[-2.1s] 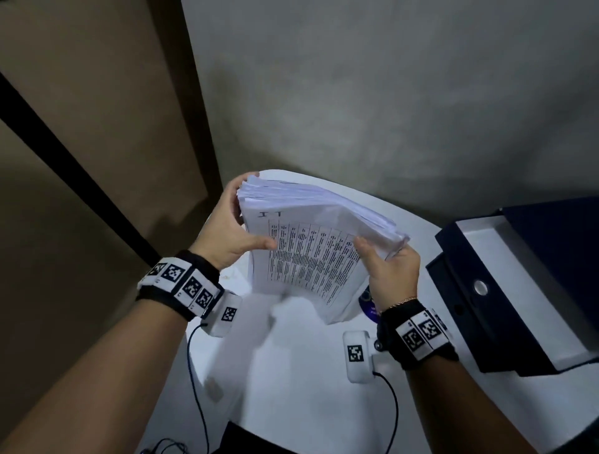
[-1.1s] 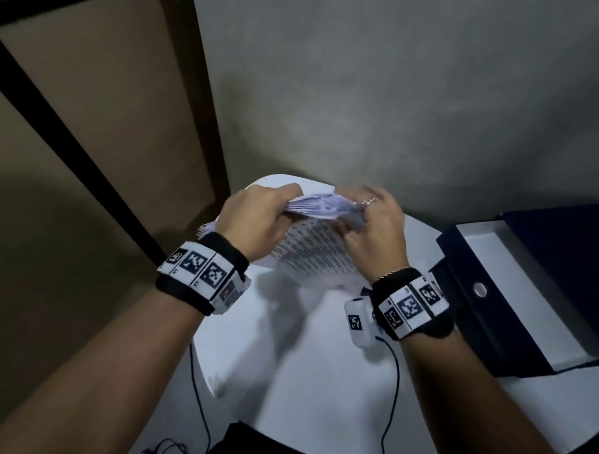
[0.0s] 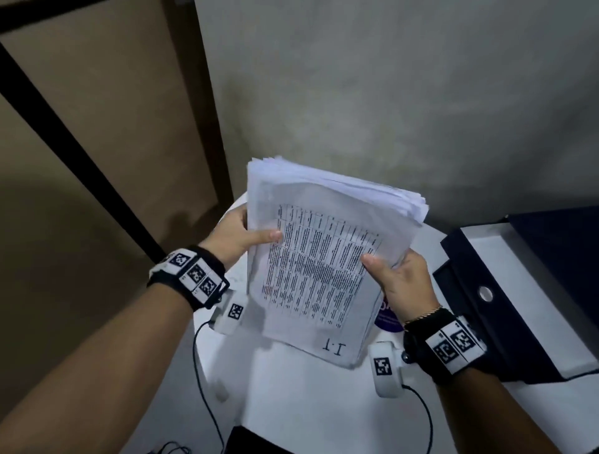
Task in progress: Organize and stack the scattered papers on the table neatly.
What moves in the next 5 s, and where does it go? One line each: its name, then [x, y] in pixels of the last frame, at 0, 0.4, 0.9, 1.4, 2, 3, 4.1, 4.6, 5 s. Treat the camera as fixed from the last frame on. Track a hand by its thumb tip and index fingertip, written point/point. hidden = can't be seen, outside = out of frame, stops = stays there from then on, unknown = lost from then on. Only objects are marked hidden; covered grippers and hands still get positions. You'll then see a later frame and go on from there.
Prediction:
stack of white printed papers: [323, 259] [322, 248] [326, 255] [328, 258] [327, 257] [310, 243] [327, 303] [324, 244] [322, 264]
left hand: [286, 234]/[276, 210] [288, 237]/[272, 216] [293, 244]/[277, 223] [289, 229]/[272, 212] [286, 231]/[274, 218] [306, 233]/[296, 216] [261, 280]/[245, 277] [257, 249]/[257, 239] [262, 262]/[261, 252]
right hand: [365, 256]/[366, 240] [359, 266]/[363, 257] [358, 256]/[372, 241] [397, 226]/[396, 224] [378, 244]/[414, 222] [334, 227]/[344, 199] [379, 308]/[381, 300] [372, 277]/[379, 267] [371, 278]/[382, 266]

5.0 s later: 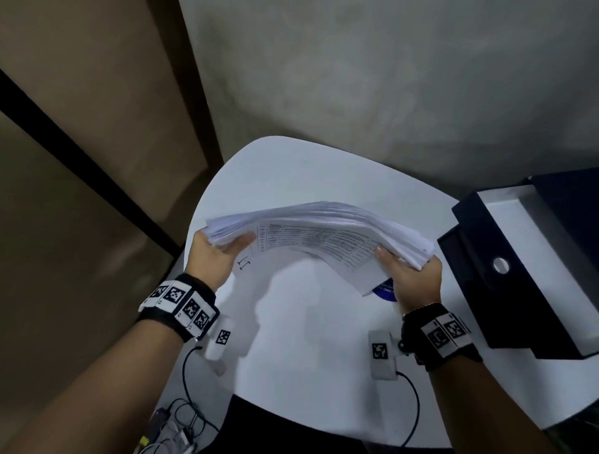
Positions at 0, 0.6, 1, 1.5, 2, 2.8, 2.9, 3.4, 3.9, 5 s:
stack of white printed papers: [320, 236] [316, 234] [312, 236] [313, 238] [312, 239] [313, 248] [321, 240] [347, 199] [336, 240] [339, 231]
left hand: [253, 235]/[251, 224] [231, 204]/[239, 206] [232, 202]/[239, 203] [244, 211]/[248, 210] [250, 210]/[255, 208] [313, 242]/[310, 205] [315, 220]/[312, 209] [292, 205]/[285, 193] [298, 217]/[283, 200] [304, 216]/[242, 140]
right hand: [375, 251]/[387, 237] [395, 233]/[402, 226] [394, 235]/[400, 232] [389, 234]/[397, 235] [383, 233]/[397, 224] [380, 237]/[387, 242] [386, 224]/[390, 214] [383, 209]/[392, 192] [365, 240]/[374, 231] [371, 236]/[386, 220]

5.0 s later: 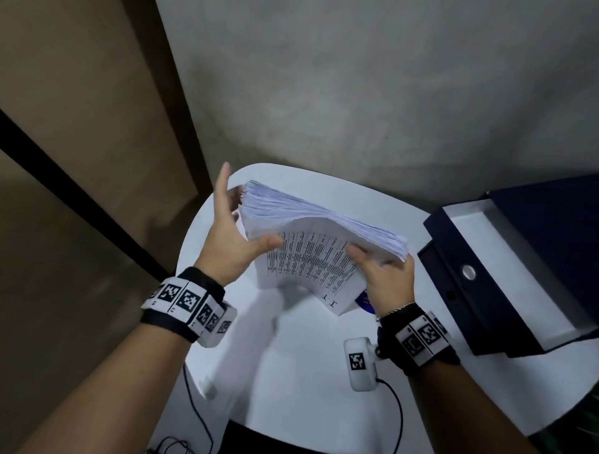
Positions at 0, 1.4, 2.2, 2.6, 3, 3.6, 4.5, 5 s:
stack of white printed papers: [318, 246] [300, 262] [306, 269] [307, 274] [311, 273] [308, 273] [338, 226] [329, 263]
left hand: [284, 233]/[228, 169] [244, 271]/[238, 260] [235, 274]/[236, 266] [242, 269]/[224, 240] [229, 249]/[238, 243] [243, 261]/[237, 229] [284, 222]/[280, 204] [286, 256]/[269, 236]
right hand: [349, 250]/[361, 235] [348, 287]/[360, 276] [375, 286]/[375, 277] [366, 290]/[376, 276] [393, 270]/[391, 259] [380, 276]/[380, 263] [363, 248]/[399, 222] [347, 277]/[359, 261]

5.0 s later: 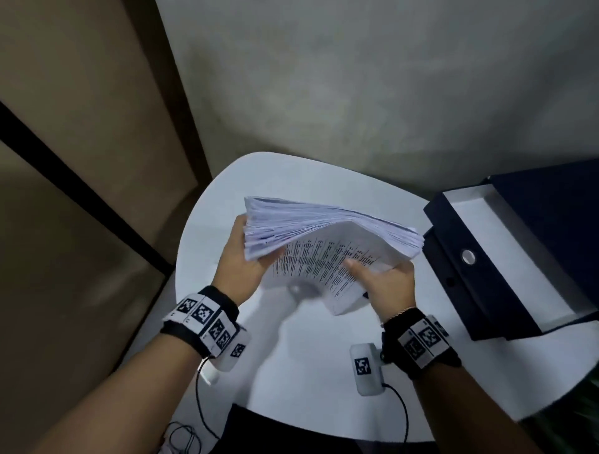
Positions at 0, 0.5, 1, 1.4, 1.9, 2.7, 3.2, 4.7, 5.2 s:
stack of white printed papers: [328, 248] [327, 244] [327, 244] [326, 247] [331, 234] [326, 236] [306, 315] [304, 263] [297, 255]
left hand: [285, 241]/[268, 222] [253, 185]/[268, 170] [266, 185]/[272, 174] [268, 172]/[270, 170] [297, 219]/[295, 202] [292, 225]/[277, 210] [294, 280]/[271, 278] [239, 259]/[240, 239] [232, 250]/[225, 247]
right hand: [346, 262]/[358, 247] [401, 215]/[388, 209] [407, 211]/[396, 202] [355, 249]/[410, 195] [362, 227]/[372, 223] [348, 246]/[357, 238] [333, 292]/[349, 285] [361, 276]/[363, 264] [364, 261]/[370, 252]

